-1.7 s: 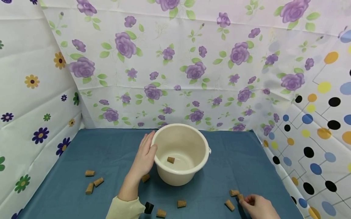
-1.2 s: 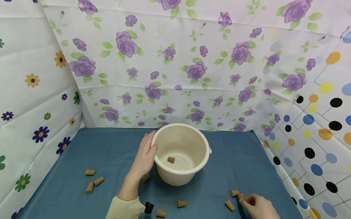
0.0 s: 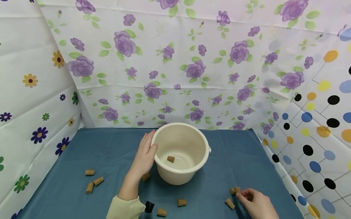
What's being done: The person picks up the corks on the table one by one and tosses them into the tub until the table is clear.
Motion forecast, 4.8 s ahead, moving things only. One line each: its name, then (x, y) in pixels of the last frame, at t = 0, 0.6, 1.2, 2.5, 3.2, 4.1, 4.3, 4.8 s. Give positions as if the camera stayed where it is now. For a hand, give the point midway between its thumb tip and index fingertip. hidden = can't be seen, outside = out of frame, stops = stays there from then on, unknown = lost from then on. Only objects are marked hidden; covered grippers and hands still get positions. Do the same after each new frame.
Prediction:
small brown cork: (237, 190) (238, 187) (232, 177) (201, 145) (196, 148) (195, 148) (192, 151) hidden
right hand: (235, 194) (234, 191) (228, 179) (200, 147) (193, 149) (194, 149) (195, 148) (196, 148)

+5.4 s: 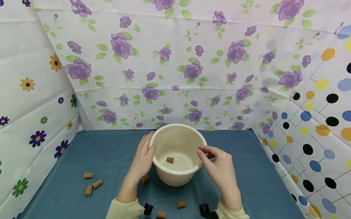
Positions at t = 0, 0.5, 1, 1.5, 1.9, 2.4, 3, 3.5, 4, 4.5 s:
right hand: (195, 148) (195, 149) (195, 148) (196, 148) (197, 148) (195, 148) (196, 149) (209, 152) (219, 159) (224, 170)

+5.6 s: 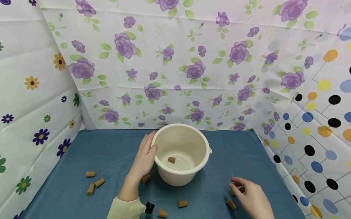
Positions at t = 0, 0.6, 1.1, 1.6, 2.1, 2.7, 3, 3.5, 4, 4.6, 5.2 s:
right hand: (225, 181) (230, 184) (230, 186) (227, 189) (229, 192) stops

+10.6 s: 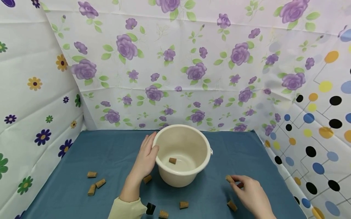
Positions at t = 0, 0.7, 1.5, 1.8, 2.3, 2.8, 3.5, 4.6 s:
small brown cork: (230, 179) (227, 175) (225, 166) (223, 162) (217, 158) (212, 153) (204, 146) (198, 148)
right hand: (226, 179) (223, 175) (222, 165) (220, 161) (215, 157) (210, 154) (201, 146) (196, 148)

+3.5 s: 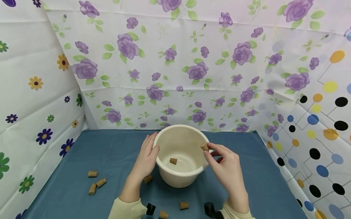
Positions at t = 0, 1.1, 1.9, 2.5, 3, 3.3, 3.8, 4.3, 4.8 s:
small brown cork: (205, 147) (199, 149) (194, 150) (192, 150) (192, 149) (188, 164) hidden hidden hidden
right hand: (202, 147) (196, 149) (191, 149) stops

